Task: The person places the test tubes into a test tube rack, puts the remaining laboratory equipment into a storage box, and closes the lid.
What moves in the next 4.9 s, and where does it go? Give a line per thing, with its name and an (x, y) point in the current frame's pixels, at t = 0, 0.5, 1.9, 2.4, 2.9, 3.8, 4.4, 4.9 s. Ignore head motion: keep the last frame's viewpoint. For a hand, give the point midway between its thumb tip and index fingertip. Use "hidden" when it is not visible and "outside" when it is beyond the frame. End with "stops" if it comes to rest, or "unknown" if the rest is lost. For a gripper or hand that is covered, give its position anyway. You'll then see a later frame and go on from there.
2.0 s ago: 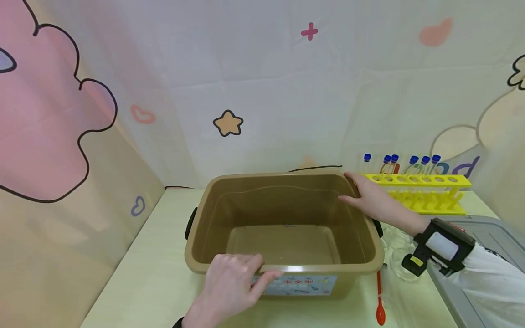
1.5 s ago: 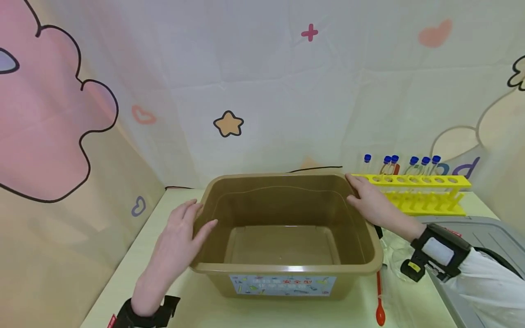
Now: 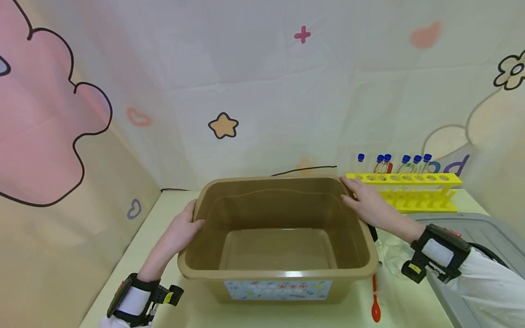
clear plastic dropper: hidden hidden (394, 294) (392, 295) (389, 266) (384, 200) (303, 191) (249, 223)
right hand: (340, 183) (363, 195) (392, 284) (391, 286) unknown

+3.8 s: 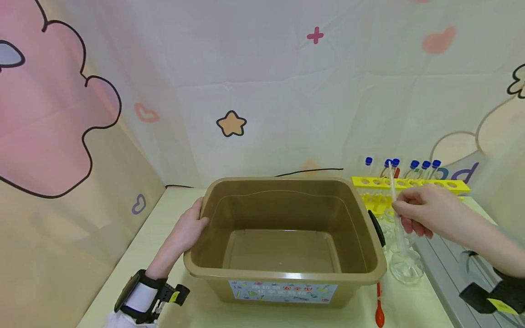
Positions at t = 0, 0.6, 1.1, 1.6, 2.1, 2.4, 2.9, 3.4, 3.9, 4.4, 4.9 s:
clear plastic dropper: (395, 206) (313, 193) (257, 223) (246, 242) (243, 253) (238, 253) stops
right hand: (390, 210) (316, 196) (263, 222) (253, 243) (249, 257) (243, 257) (243, 258) (241, 257) (242, 254) (250, 244) (263, 222)

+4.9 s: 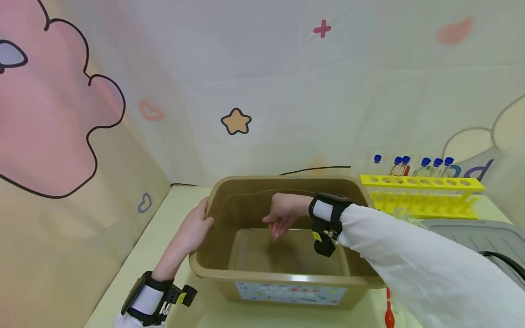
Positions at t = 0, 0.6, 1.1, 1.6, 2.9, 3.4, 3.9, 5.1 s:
clear plastic dropper: hidden (409, 306) (409, 306) (409, 306) (406, 296) (411, 284) (417, 270) (314, 185)
right hand: (270, 221) (300, 181) (363, 178) (397, 232) (403, 287) unknown

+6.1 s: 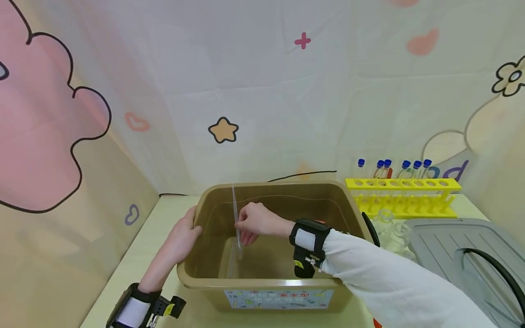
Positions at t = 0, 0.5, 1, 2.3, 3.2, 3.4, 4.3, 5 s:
clear plastic dropper: (236, 222) (239, 239) (245, 251) (244, 259) (238, 261) stops
right hand: (243, 226) (244, 240) (249, 252) (248, 261) (247, 265) (247, 265) (247, 266) (253, 241)

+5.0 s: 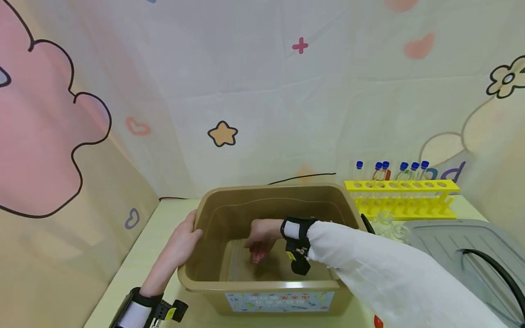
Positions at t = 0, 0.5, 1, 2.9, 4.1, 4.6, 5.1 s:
red plastic spoon: (377, 319) (377, 319) (377, 319) hidden (387, 271) (394, 218) (318, 193)
right hand: (253, 244) (269, 201) (329, 173) unknown

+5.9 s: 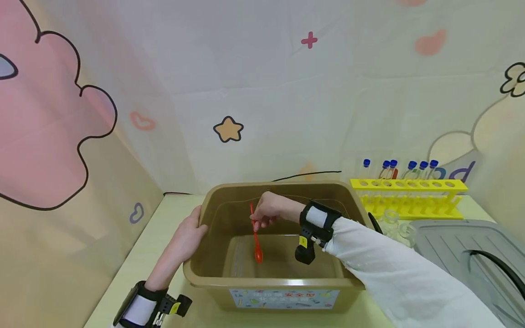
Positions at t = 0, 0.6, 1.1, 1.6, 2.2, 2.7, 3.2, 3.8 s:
red plastic spoon: (255, 233) (251, 256) (252, 258) stops
right hand: (257, 217) (255, 242) unknown

